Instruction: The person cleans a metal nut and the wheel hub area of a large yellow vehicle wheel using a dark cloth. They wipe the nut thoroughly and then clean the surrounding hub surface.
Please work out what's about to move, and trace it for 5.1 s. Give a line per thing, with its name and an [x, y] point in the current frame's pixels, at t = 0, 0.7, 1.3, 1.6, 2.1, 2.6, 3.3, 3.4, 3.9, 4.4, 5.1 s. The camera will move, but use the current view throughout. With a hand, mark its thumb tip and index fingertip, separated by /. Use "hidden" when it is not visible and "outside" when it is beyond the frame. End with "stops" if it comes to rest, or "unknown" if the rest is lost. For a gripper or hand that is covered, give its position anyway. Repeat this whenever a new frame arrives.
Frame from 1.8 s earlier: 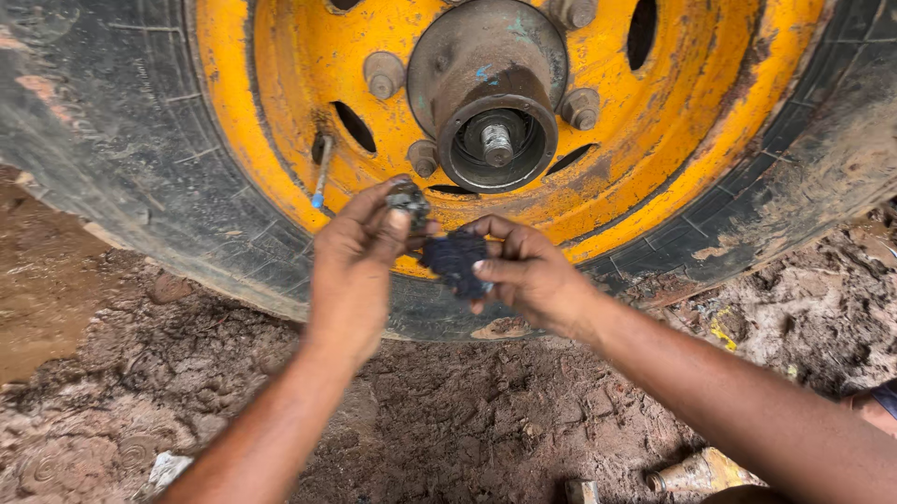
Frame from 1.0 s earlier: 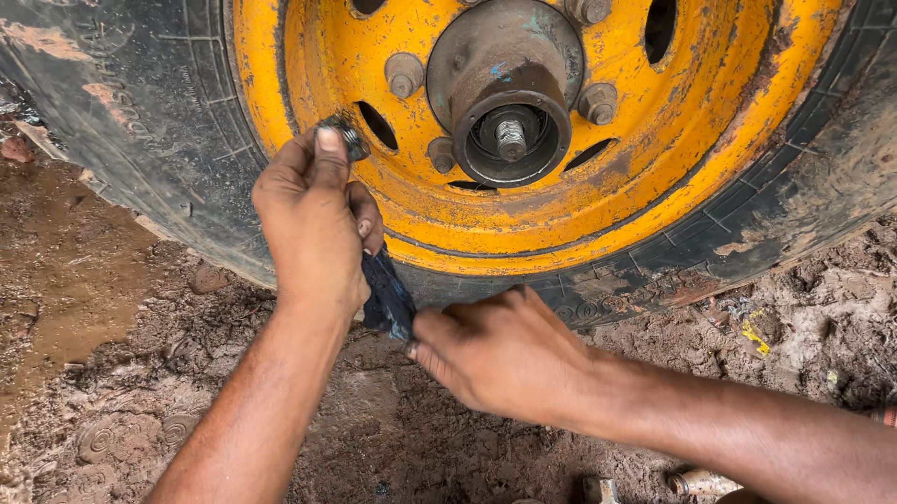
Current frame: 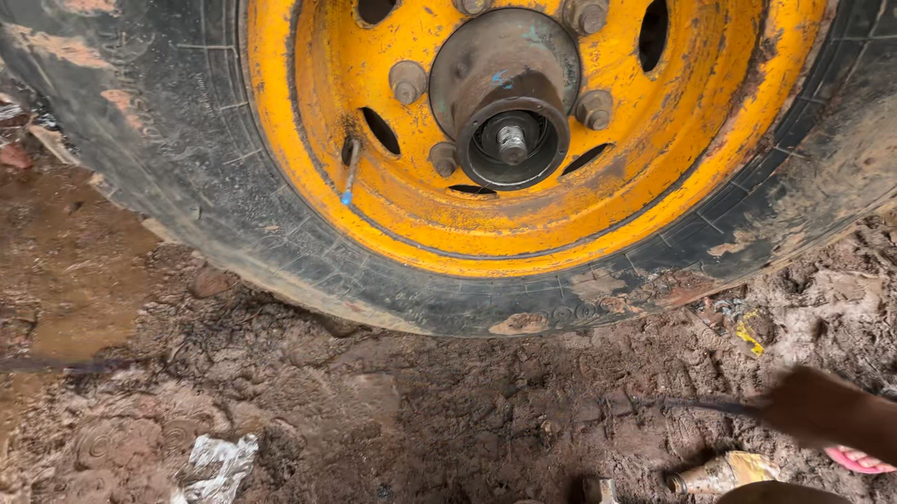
metal castle nut: [318, 161] [460, 235] [495, 275] [498, 278] [503, 283] [508, 289] [506, 270] [507, 271] [499, 273] [482, 268] [507, 272]
dark blue cloth rag: [361, 330] [411, 364] [433, 364] [443, 364] [437, 375] [434, 381] [422, 371] [424, 370] [448, 372] [431, 350] [454, 353]
dark frayed cloth strip: [722, 407] [555, 236] [512, 277] [487, 266] [500, 276] [523, 288] [551, 237] [553, 229] [510, 249] [547, 222] [531, 275]
left hand: outside/[1, 118] [449, 237]/[468, 222] [508, 296]/[505, 262] [503, 279]/[498, 249] [507, 291]/[517, 275] [506, 286]/[519, 285] [492, 295]/[497, 281] [492, 296]/[494, 278] [488, 293]/[490, 270] [466, 293]/[468, 268] [489, 299]/[492, 273]
right hand: [730, 414]/[741, 417] [540, 234]/[544, 209] [518, 272]/[515, 254] [511, 279]/[489, 251] [521, 298]/[506, 263] [527, 294]/[549, 299] [558, 240]/[561, 227] [562, 226]/[565, 209] [520, 275]/[519, 241] [566, 234]/[549, 213] [521, 279]/[524, 264]

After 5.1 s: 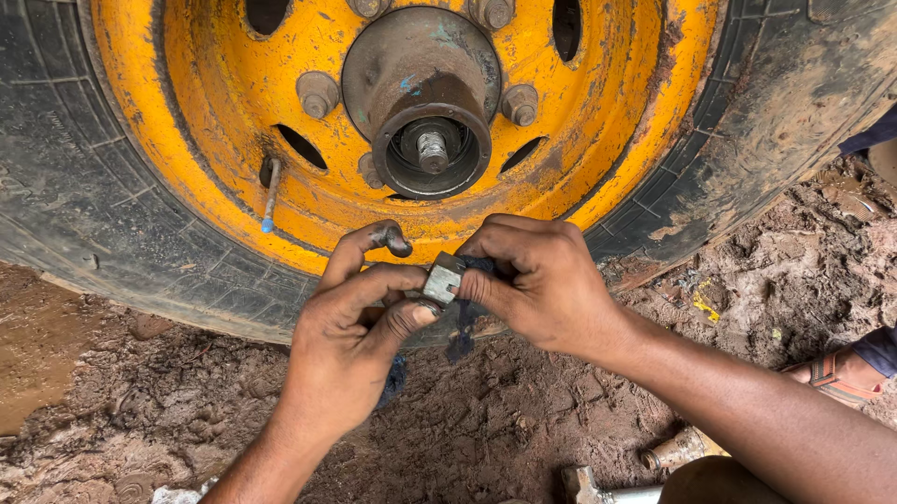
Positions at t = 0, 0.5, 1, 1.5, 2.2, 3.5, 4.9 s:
metal castle nut: [444, 281] [417, 255] [429, 266] [400, 261] [416, 260] [400, 258] [406, 248]
dark blue cloth rag: [392, 381] [388, 381] [389, 378] [373, 392] hidden [370, 392] hidden
dark frayed cloth strip: [474, 280] [457, 250] [467, 314] [455, 244] [435, 299] [482, 264] [522, 250]
left hand: [427, 314]/[428, 285] [404, 286]/[398, 261] [420, 298]/[413, 271] [393, 271]/[400, 276] [410, 290]/[397, 278] [392, 264]/[400, 271] [413, 255]/[403, 252]
right hand: [462, 286]/[465, 268] [470, 240]/[449, 225] [443, 272]/[458, 300] [460, 255]/[457, 232] [447, 273]/[435, 272] [485, 277]/[459, 248] [529, 248]/[528, 244]

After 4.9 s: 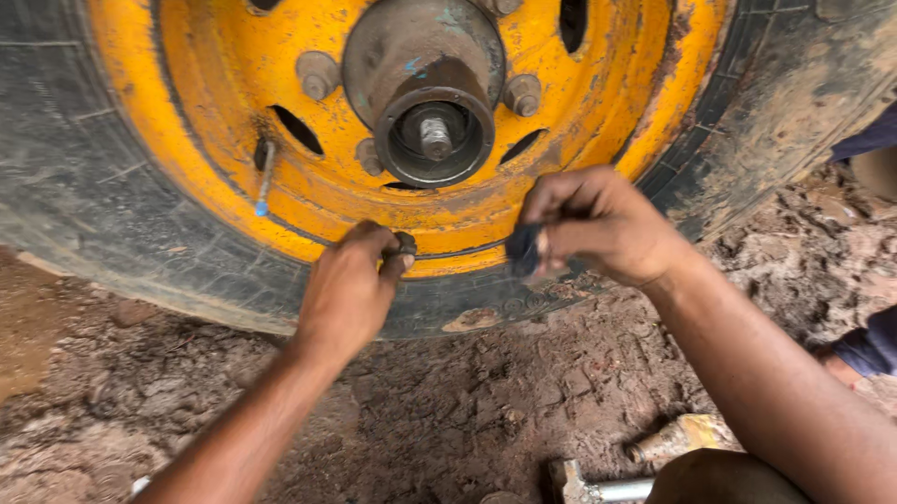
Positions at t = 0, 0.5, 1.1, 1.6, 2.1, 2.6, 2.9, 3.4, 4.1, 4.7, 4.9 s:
metal castle nut: [402, 245] [416, 218] stops
dark blue cloth rag: hidden [384, 342] [414, 272] [394, 275] [389, 281] [409, 259] [375, 257] [445, 263] [446, 268] [443, 319] [453, 290]
dark frayed cloth strip: [521, 249] [484, 309] [470, 281] [470, 270] [472, 264] [478, 234] [446, 259] hidden hidden hidden [474, 333]
left hand: [409, 252]/[399, 248] [406, 233]/[401, 243] [383, 281]/[395, 251] [378, 285]/[386, 252] [383, 262]/[380, 270] [414, 258]/[417, 241] [392, 253]/[368, 252] [388, 229]/[440, 223] [387, 241]/[447, 239] [423, 313]/[408, 232] [453, 321]/[440, 232]
right hand: [528, 247]/[527, 243] [491, 315]/[477, 305] [484, 269]/[472, 261] [483, 260]/[471, 253] [483, 254]/[468, 246] [496, 231]/[479, 214] [453, 234]/[436, 231] [468, 256]/[458, 234] [473, 265]/[458, 235] [467, 314]/[476, 307] [461, 294]/[474, 300]

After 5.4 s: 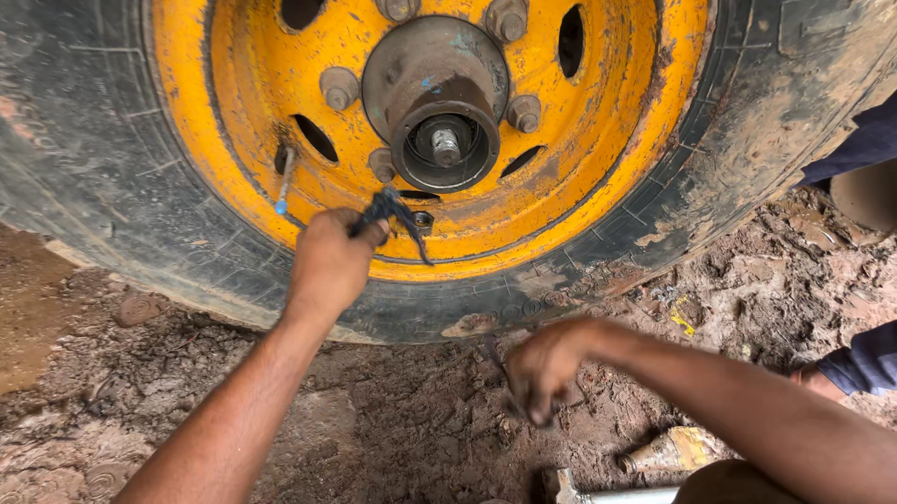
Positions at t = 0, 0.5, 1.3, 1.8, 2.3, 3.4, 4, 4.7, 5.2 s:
metal castle nut: [422, 223] [422, 223] [422, 223] [422, 227] [421, 224] [459, 277] [440, 251] [455, 270] [450, 268]
dark blue cloth rag: [387, 210] [440, 208] [465, 213] stops
dark frayed cloth strip: [502, 371] [516, 388] [540, 415] [487, 288] [511, 311] [475, 260] [496, 258] [480, 282] [464, 265]
left hand: [381, 227]/[367, 239] [425, 221]/[415, 222] [417, 242]/[408, 226] [428, 246]/[404, 224] [435, 245]/[408, 216] [470, 313]/[454, 268] [451, 278]/[454, 237] [455, 273]/[474, 281] [438, 259]/[466, 264]
right hand: [529, 424]/[541, 425] [540, 469]/[549, 456] [552, 422]/[533, 419] [514, 285]/[505, 279] [496, 301]/[476, 284] [484, 269]/[486, 260] [509, 258]/[504, 245] [490, 283]/[477, 264] [508, 292]/[470, 266]

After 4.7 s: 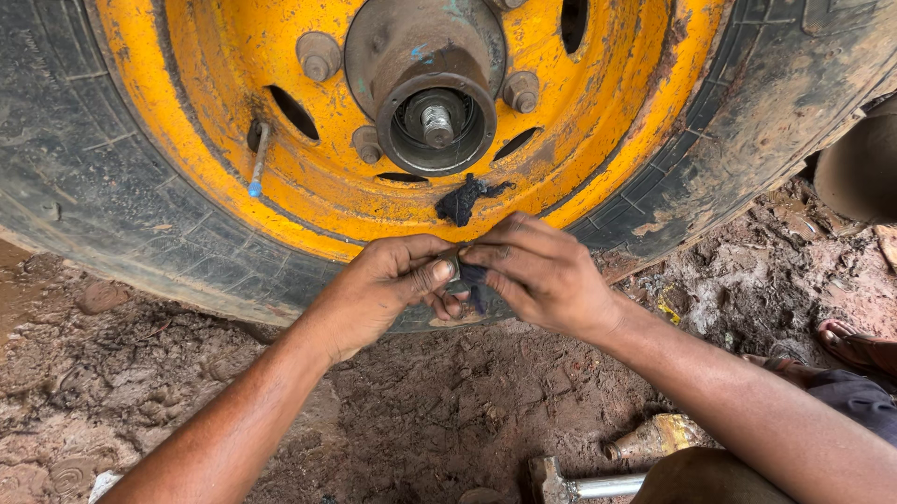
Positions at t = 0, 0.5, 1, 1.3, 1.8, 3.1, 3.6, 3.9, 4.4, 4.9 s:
metal castle nut: [450, 266] [444, 264] [458, 264] [461, 255] [403, 213] [442, 254] [438, 258] [446, 260] [440, 253] [446, 251]
dark frayed cloth strip: [474, 277] [457, 259] [475, 274] [483, 258] [495, 234] [481, 247] [483, 240] [461, 250] [467, 260] [469, 260]
left hand: [448, 267]/[467, 275] [429, 252]/[459, 257] [452, 259]/[470, 267] [454, 281]/[452, 241] [404, 232]/[411, 194] [459, 288]/[442, 233] [453, 291]/[434, 233] [459, 288]/[446, 229] [442, 283]/[433, 220] [446, 284]/[439, 217]
right hand: [484, 278]/[471, 258] [504, 287]/[464, 260] [480, 258]/[470, 251] [476, 265]/[471, 264] [511, 225]/[491, 216] [493, 247]/[489, 254] [497, 243]/[491, 230] [480, 264]/[472, 242] [460, 279]/[460, 251] [474, 251]/[473, 231]

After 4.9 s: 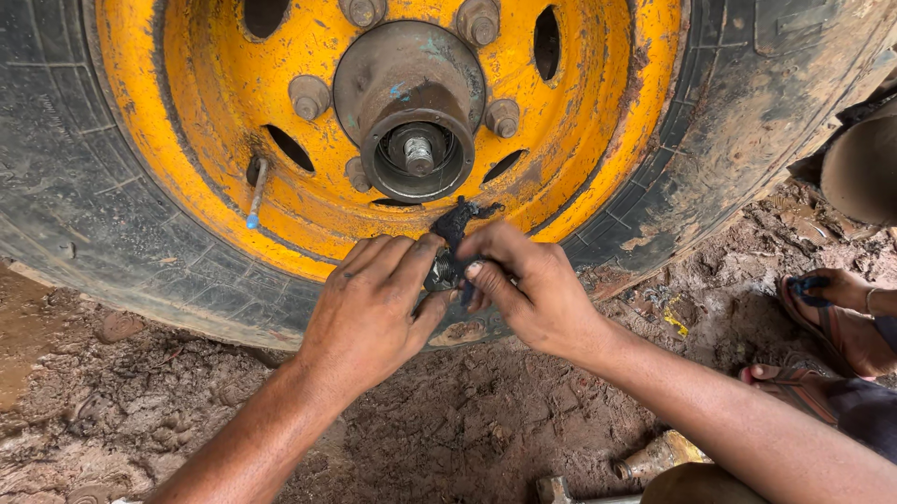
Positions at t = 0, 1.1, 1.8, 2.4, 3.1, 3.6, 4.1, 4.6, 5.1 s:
metal castle nut: [443, 270] [421, 267] [446, 284] [480, 291] [455, 285] [483, 318] [439, 273] [435, 274] [449, 282]
dark frayed cloth strip: [467, 277] [505, 241] [461, 273] [467, 276] [473, 280] [521, 298] [523, 251] [505, 250] [477, 270]
left hand: [444, 302]/[434, 237] [437, 298]/[420, 246] [463, 313]/[453, 264] [490, 332]/[492, 272] [465, 321]/[468, 273] [473, 348]/[500, 294] [439, 294]/[444, 260] [433, 284]/[445, 257] [444, 282]/[464, 271]
right hand: [471, 269]/[470, 248] [509, 247]/[498, 230] [467, 285]/[469, 269] [492, 277]/[484, 261] [476, 287]/[482, 262] [501, 276]/[505, 267] [524, 223]/[506, 232] [523, 222]/[495, 229] [466, 287]/[471, 265]

